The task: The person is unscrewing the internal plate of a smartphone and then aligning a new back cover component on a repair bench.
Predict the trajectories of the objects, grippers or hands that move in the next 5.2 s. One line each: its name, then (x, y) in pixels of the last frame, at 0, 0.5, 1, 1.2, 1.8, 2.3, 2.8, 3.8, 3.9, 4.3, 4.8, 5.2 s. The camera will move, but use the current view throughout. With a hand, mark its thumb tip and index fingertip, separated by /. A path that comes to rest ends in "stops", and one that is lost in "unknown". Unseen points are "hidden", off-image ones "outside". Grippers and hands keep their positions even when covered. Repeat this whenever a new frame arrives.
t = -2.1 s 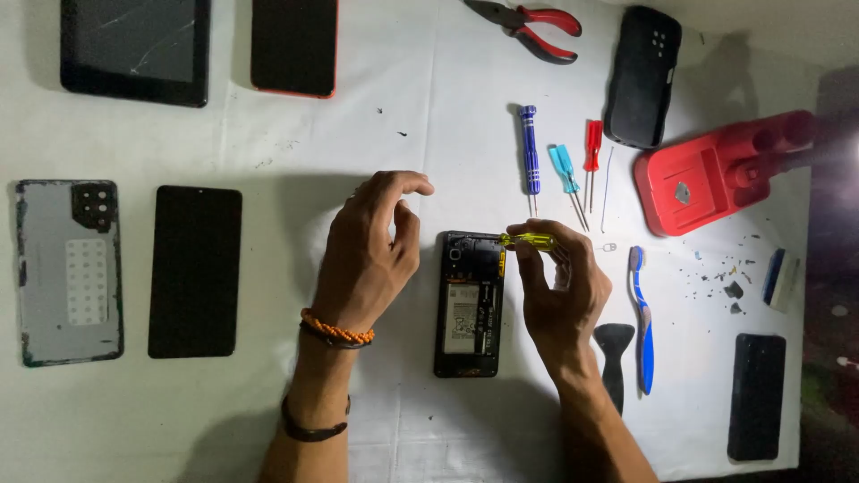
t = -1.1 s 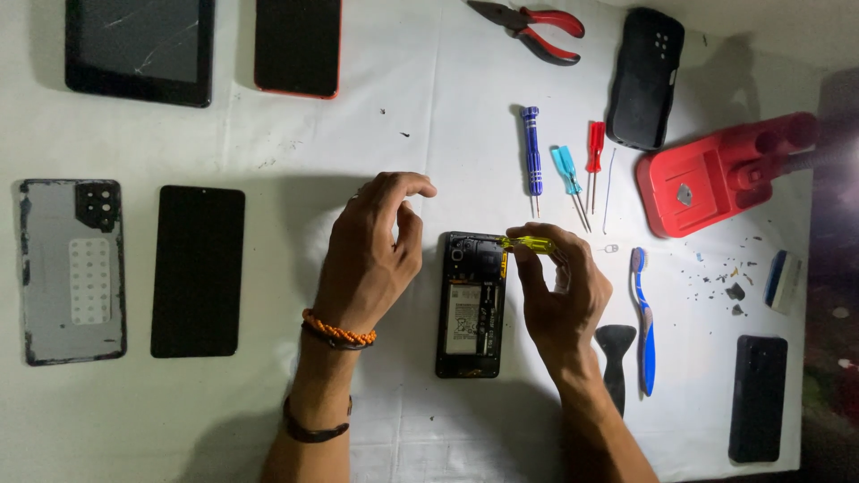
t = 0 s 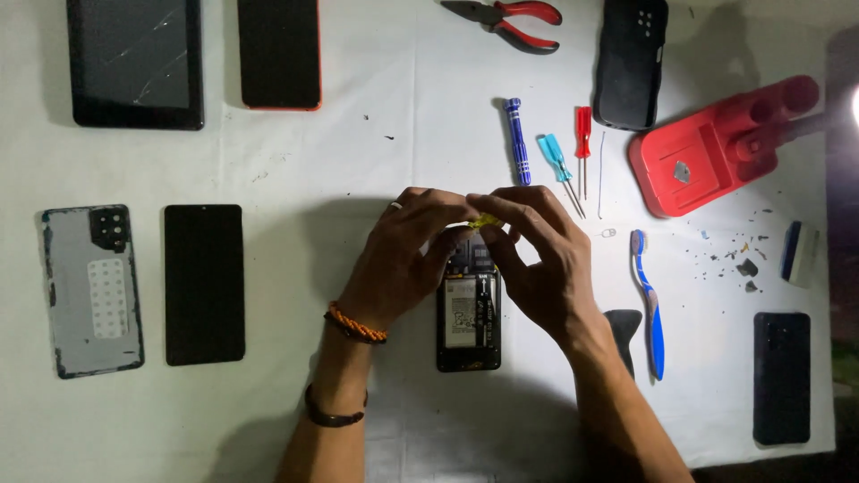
yellow-handled screwdriver: (482, 221) (482, 224) (480, 224) (480, 222) (478, 224) (483, 221) (475, 222) (482, 223) (497, 224) (612, 260) (584, 278) (594, 282)
left hand: (470, 231)/(479, 219) (473, 231)/(481, 219) (488, 243)/(488, 216) (480, 230)/(481, 221) (479, 231)/(488, 219) (489, 234)/(479, 214) (473, 229)/(478, 220) (460, 231)/(482, 233) (463, 228)/(485, 215) (447, 208)/(466, 195) (439, 205)/(462, 196) (451, 214)/(463, 201)
right hand: (479, 221)/(472, 203) (493, 222)/(477, 208) (476, 230)/(477, 212) (480, 228)/(477, 205) (479, 222)/(480, 211) (475, 223)/(490, 209) (478, 226)/(472, 207) (472, 232)/(482, 212) (494, 231)/(507, 210) (629, 269)/(629, 246) (595, 282)/(595, 265) (615, 282)/(607, 275)

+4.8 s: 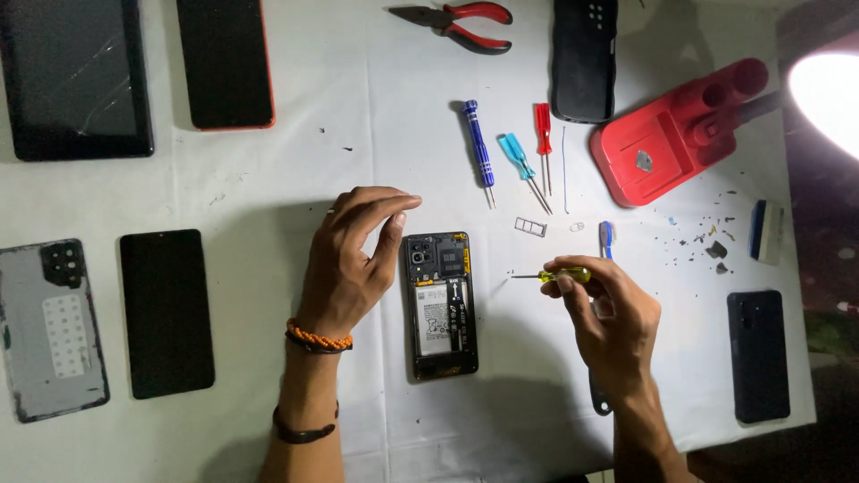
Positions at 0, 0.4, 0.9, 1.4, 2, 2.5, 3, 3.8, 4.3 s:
yellow-handled screwdriver: (552, 275) (562, 278) (579, 288) (572, 291) (563, 296) (559, 301) (565, 301) stops
left hand: (399, 213)/(421, 203) (410, 223)/(422, 208) (498, 304)/(499, 286) (499, 302)/(494, 300) stops
right hand: (562, 278)/(562, 261) (582, 276)/(574, 270) (636, 284)/(615, 271) (626, 287)/(606, 277) (609, 297)/(595, 281) (600, 309)/(600, 291) (612, 307)/(612, 294) (617, 310)/(616, 298) (613, 314)/(616, 301)

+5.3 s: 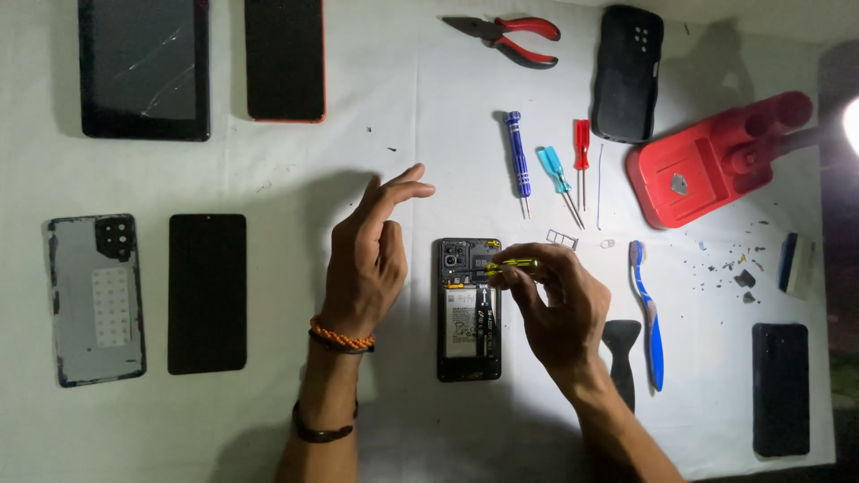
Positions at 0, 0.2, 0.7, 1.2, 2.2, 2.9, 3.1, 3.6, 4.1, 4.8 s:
yellow-handled screwdriver: (499, 266) (492, 265) (487, 264) (485, 263) (482, 267) (479, 263) (474, 265) (465, 264) stops
left hand: (382, 221)/(431, 189) (378, 222)/(423, 184) (376, 219)/(420, 184) (380, 219)/(423, 189) (383, 223)/(427, 198) (461, 269)/(471, 246) (470, 267)/(468, 257) (468, 272)/(467, 261) (459, 267)/(459, 271) (467, 274)/(465, 267)
right hand: (506, 267)/(511, 251) (502, 265)/(505, 249) (497, 265)/(498, 248) (494, 265)/(498, 248) (482, 271)/(488, 253) (455, 264)/(477, 251) (452, 263)/(472, 253) (455, 271)/(470, 250) (473, 266)/(461, 253) (459, 269)/(477, 256)

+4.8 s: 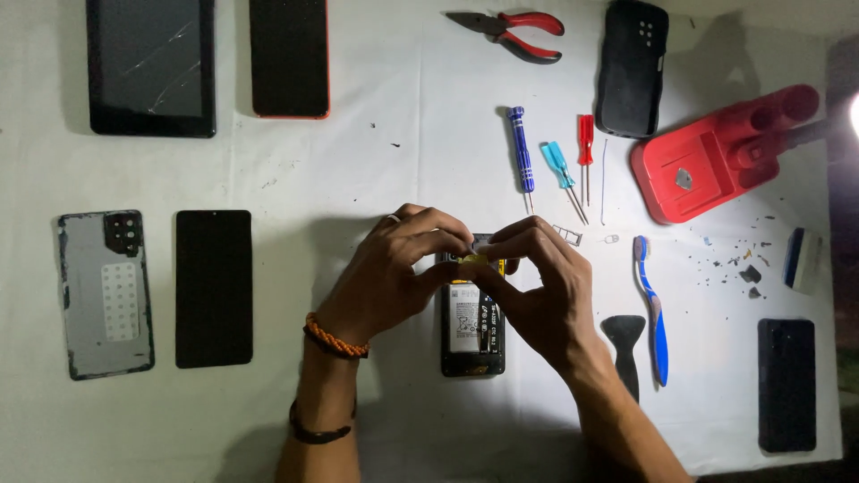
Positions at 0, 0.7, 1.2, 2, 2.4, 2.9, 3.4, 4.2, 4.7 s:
yellow-handled screwdriver: (468, 258) (466, 256) (468, 257) (562, 251) (608, 279) (587, 280) (613, 298) (612, 305) (614, 307)
left hand: (470, 269)/(468, 263) (456, 264)/(465, 261) (464, 262)/(466, 260) (467, 254)/(475, 234) (447, 232)/(456, 225) (448, 232)/(457, 225) (515, 301)/(517, 281) (535, 304)/(527, 305) (538, 307)/(532, 307)
right hand: (462, 264)/(480, 252) (473, 259)/(470, 245) (472, 263)/(465, 247) (604, 260)/(614, 235) (624, 282)/(622, 268) (602, 283)/(598, 276) (657, 302)/(641, 287) (661, 310)/(647, 293) (664, 309)/(648, 296)

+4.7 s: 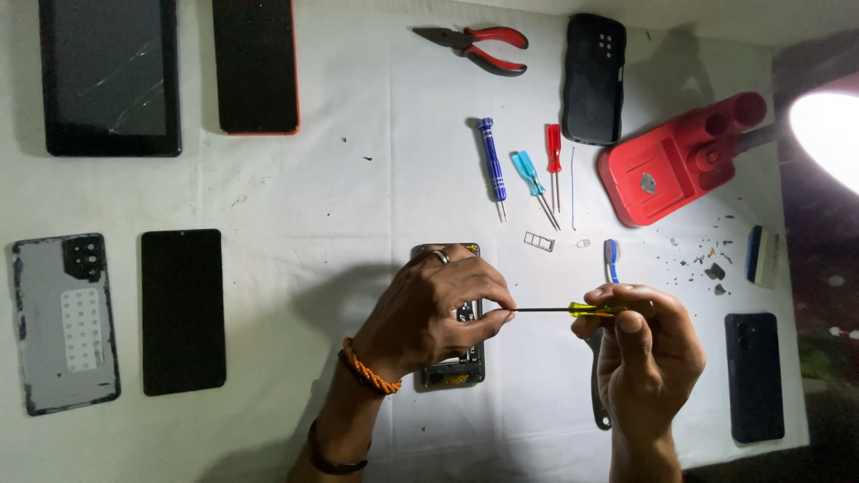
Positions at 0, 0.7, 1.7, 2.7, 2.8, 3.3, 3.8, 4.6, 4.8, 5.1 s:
yellow-handled screwdriver: (582, 310) (583, 314) (575, 321) (568, 331) (567, 331) (571, 327) (575, 326) (576, 312) (551, 285) (523, 258)
left hand: (509, 314)/(504, 314) (512, 312)/(504, 310) (518, 319)/(500, 315) (511, 318)/(500, 316) (510, 316)/(499, 318) (514, 321)/(509, 317) (515, 317)/(505, 316) (474, 279)/(474, 258) (377, 249)/(429, 220) (375, 243)/(419, 205)
right hand: (629, 310)/(615, 297) (633, 318)/(622, 304) (619, 336)/(613, 320) (601, 351)/(593, 321) (603, 350)/(592, 320) (605, 336)/(604, 315) (611, 334)/(608, 315) (615, 324)/(608, 297) (580, 289)/(572, 267) (540, 263)/(535, 234)

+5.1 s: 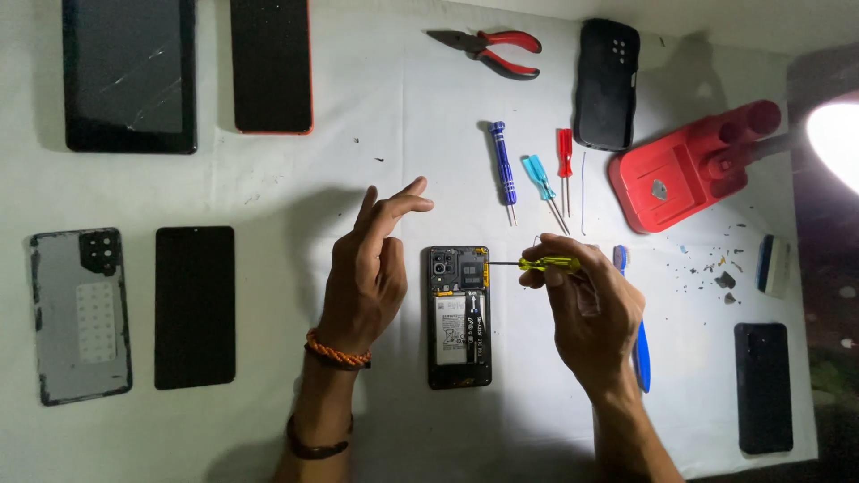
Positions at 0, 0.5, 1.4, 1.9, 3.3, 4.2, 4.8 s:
yellow-handled screwdriver: (534, 263) (490, 258) (508, 284) (499, 286) (489, 294) stops
left hand: (386, 244)/(431, 207) (373, 236)/(414, 206) (370, 228)/(409, 205) (372, 231)/(411, 206) (488, 298)/(484, 288) stops
right hand: (551, 267)/(546, 239) (499, 259)/(494, 229) (513, 288)/(507, 261) (506, 287)/(500, 263) (477, 297)/(490, 280) (489, 298)/(494, 274) (490, 300)/(486, 286)

